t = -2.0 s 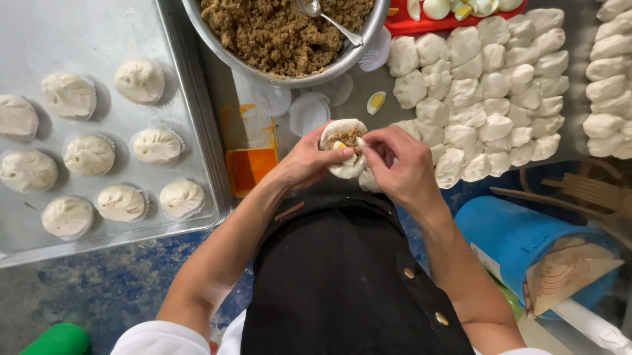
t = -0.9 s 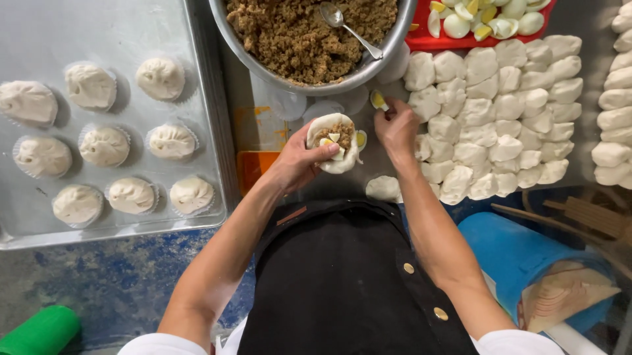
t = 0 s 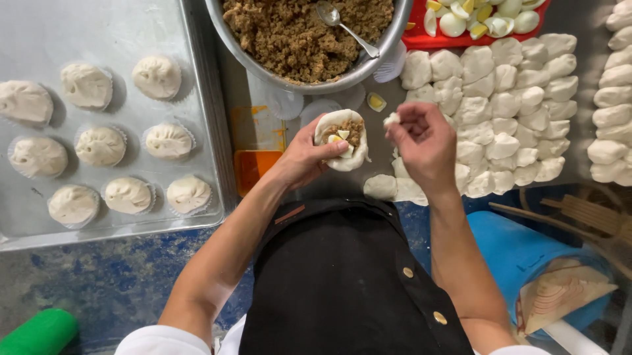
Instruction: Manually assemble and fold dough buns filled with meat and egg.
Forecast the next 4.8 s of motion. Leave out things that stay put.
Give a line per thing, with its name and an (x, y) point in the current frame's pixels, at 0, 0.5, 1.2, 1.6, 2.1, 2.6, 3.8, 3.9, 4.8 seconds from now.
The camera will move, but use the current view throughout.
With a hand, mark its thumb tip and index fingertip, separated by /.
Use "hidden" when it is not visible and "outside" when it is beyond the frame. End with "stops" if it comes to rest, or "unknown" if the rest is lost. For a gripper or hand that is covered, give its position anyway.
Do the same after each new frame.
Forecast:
meat and egg dough bun: (341, 140) (350, 128) (361, 126) (364, 137) (365, 148) (363, 156) (375, 139) (379, 140) (384, 160)
small egg white piece: (391, 120) (345, 118) (360, 124) (358, 132) hidden hidden hidden hidden hidden
left hand: (345, 144)/(350, 120) (356, 137)/(357, 107) (367, 136)/(365, 102) (367, 146)/(371, 113) (370, 145)/(380, 132) (361, 153)/(381, 131) (365, 167)/(374, 107) (370, 170)/(376, 110) (364, 127)/(414, 126)
right hand: (394, 123)/(401, 109) (394, 130)/(393, 119) (379, 138)/(378, 124) (388, 144)/(396, 111) (381, 152)/(383, 130) (368, 163)/(375, 149) (397, 162)/(388, 136) (396, 156)/(407, 140) (395, 168)/(406, 142)

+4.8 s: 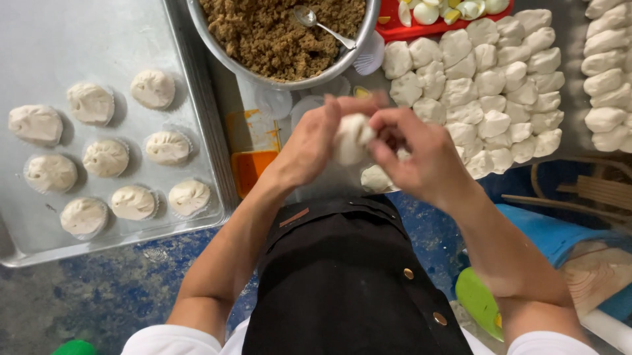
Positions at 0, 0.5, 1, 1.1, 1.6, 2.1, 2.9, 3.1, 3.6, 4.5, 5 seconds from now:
meat and egg dough bun: (353, 138) (348, 128) (342, 121) (341, 121) (335, 122) (330, 126) (300, 121) (304, 124) (331, 163) (328, 168) (327, 171)
white dough bun: hidden hidden hidden hidden hidden (400, 132) (400, 132) (400, 132) (400, 132) (338, 151) (309, 130)
white paper bun liner: hidden hidden hidden hidden hidden hidden hidden (303, 128) (331, 165) (329, 170) (328, 173)
left hand: (321, 103)/(378, 105) (329, 106)/(361, 105) (306, 98)/(348, 100) (310, 100)/(349, 100) (310, 104)/(340, 88) (306, 94)/(344, 109) (285, 143)/(296, 149) (284, 130)/(304, 129) (277, 119)/(288, 122) (280, 93)/(329, 71) (267, 66)/(316, 34)
right hand: (366, 146)/(371, 120) (366, 131)/(369, 116) (358, 126)/(367, 113) (358, 126)/(365, 108) (354, 122)/(355, 112) (335, 154)/(336, 107) (307, 130)/(309, 108) (311, 133)/(309, 112) (339, 170)/(342, 147) (294, 124)/(298, 81) (300, 95)/(322, 16)

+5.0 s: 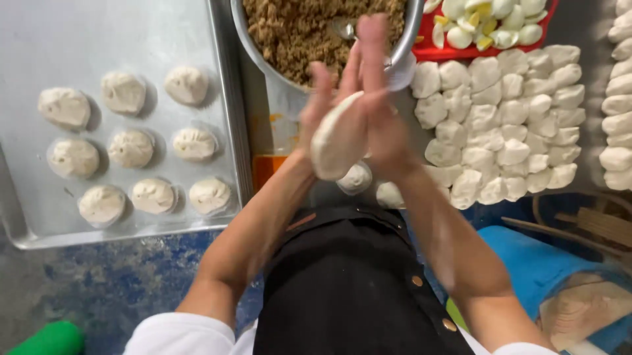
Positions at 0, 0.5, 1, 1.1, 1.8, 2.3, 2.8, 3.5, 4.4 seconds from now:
white dough bun: (338, 136) (306, 157) (272, 133) (265, 121) (302, 64) (261, 76) (316, 59) (291, 66) (308, 73)
metal spoon: (354, 35) (343, 37) (329, 43) (320, 53) (309, 52) (317, 52) (326, 51) (339, 49) (325, 59)
left hand: (318, 71)/(360, 45) (302, 162)/(298, 167) (265, 119)/(266, 110) (258, 107)/(263, 101) (274, 44)/(296, 39) (251, 60)/(255, 53) (291, 36)/(311, 34) (277, 40)/(287, 42) (276, 51)/(297, 43)
right hand: (355, 104)/(387, 32) (339, 43)/(339, 51) (340, 45)/(342, 59) (328, 51)/(328, 60) (322, 72)/(316, 56) (325, 60)/(317, 56) (336, 68)/(330, 47) (350, 55)/(344, 50) (340, 79)/(328, 54)

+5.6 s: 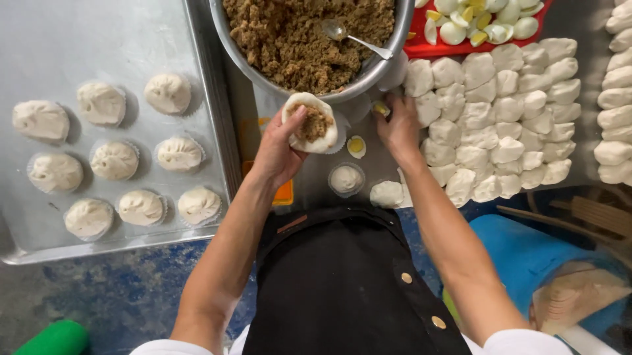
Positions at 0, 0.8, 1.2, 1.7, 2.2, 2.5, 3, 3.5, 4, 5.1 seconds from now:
white dough bun: (310, 123) (339, 120) (342, 112) (347, 125) (347, 142) (348, 144) (356, 142) (347, 134) (337, 140) (340, 151)
boiled egg wedge: (381, 108) (338, 115) (342, 111) (349, 129) hidden hidden hidden hidden hidden hidden
left hand: (302, 109)/(310, 100) (331, 111)/(342, 97) (336, 114)/(338, 89) (351, 130)/(351, 100) (347, 137)/(358, 118) (354, 147)/(357, 123) (353, 147)/(368, 119) (344, 143)/(344, 99) (290, 147)/(322, 109) (312, 145)/(360, 116)
right hand: (379, 110)/(389, 94) (362, 134)/(357, 117) (362, 138)/(372, 126) (372, 136)/(380, 128) (362, 145)/(370, 135) (363, 145)/(366, 131) (360, 157)/(364, 132) (350, 148)/(360, 119) (356, 143)/(356, 136) (356, 161)/(355, 143)

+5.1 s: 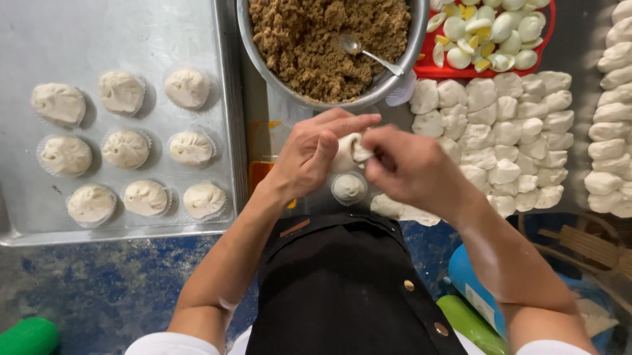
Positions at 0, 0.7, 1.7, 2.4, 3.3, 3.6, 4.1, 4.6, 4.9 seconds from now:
white dough bun: (351, 152) (344, 139) (345, 137) (345, 173) (386, 139) (388, 148) stops
white dough piece: (428, 124) (428, 124) (428, 124) (428, 124) (428, 124) (426, 119) (429, 123) (361, 182) (339, 162)
white paper bun liner: hidden hidden hidden (331, 128) (387, 141) (389, 150) stops
left hand: (331, 136)/(373, 119) (321, 113)/(362, 116) (338, 114)/(345, 117) (307, 149)/(309, 144) (290, 119)/(295, 120) (293, 130)/(293, 133) (343, 102)/(376, 97) (332, 100)/(396, 76) (322, 92)/(367, 67)
right hand: (366, 160)/(367, 142) (359, 148)/(365, 130) (349, 154)/(353, 145) (342, 181)/(346, 157) (377, 145)/(395, 123) (415, 123)/(430, 112) (398, 150)/(403, 143) (329, 102)/(388, 58) (327, 135)/(368, 70)

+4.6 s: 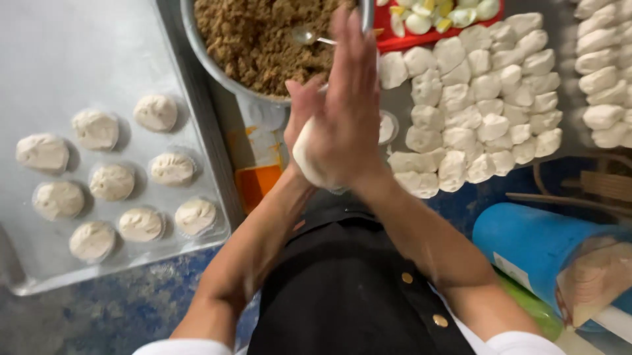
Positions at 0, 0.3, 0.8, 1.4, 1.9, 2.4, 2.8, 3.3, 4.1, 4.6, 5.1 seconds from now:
white dough piece: (314, 153) (293, 137) (279, 140) (223, 101) (245, 39) (225, 40) (237, 49) (238, 27) (247, 39) (257, 82) (313, 122)
metal spoon: (321, 39) (321, 39) (321, 39) (297, 37) (288, 31) (290, 29) (291, 27) (291, 34) (311, 23) (295, 22) (295, 22)
boiled egg slice: (341, 134) (341, 134) (341, 134) (341, 134) (341, 134) (341, 134) (341, 134) (341, 134) (341, 134) (341, 130) (346, 115)
left hand: (281, 81)/(344, 44) (273, 77)/(320, 44) (298, 152)/(303, 149) (233, 107)/(239, 101) (233, 40)/(254, 30) (228, 47)/(238, 40) (248, 48)/(252, 40) (225, 24)/(247, 18) (234, 32)/(255, 29) (260, 80)/(267, 75) (315, 114)/(325, 112)
right hand: (280, 84)/(323, 26) (283, 116)/(307, 43) (307, 88)/(306, 89) (301, 30)/(299, 36) (297, 40)/(293, 37) (304, 33)/(300, 38) (301, 27)/(295, 29) (309, 62)/(295, 34) (325, 42)/(320, 16) (339, 130)/(341, 117) (347, 127)/(344, 107)

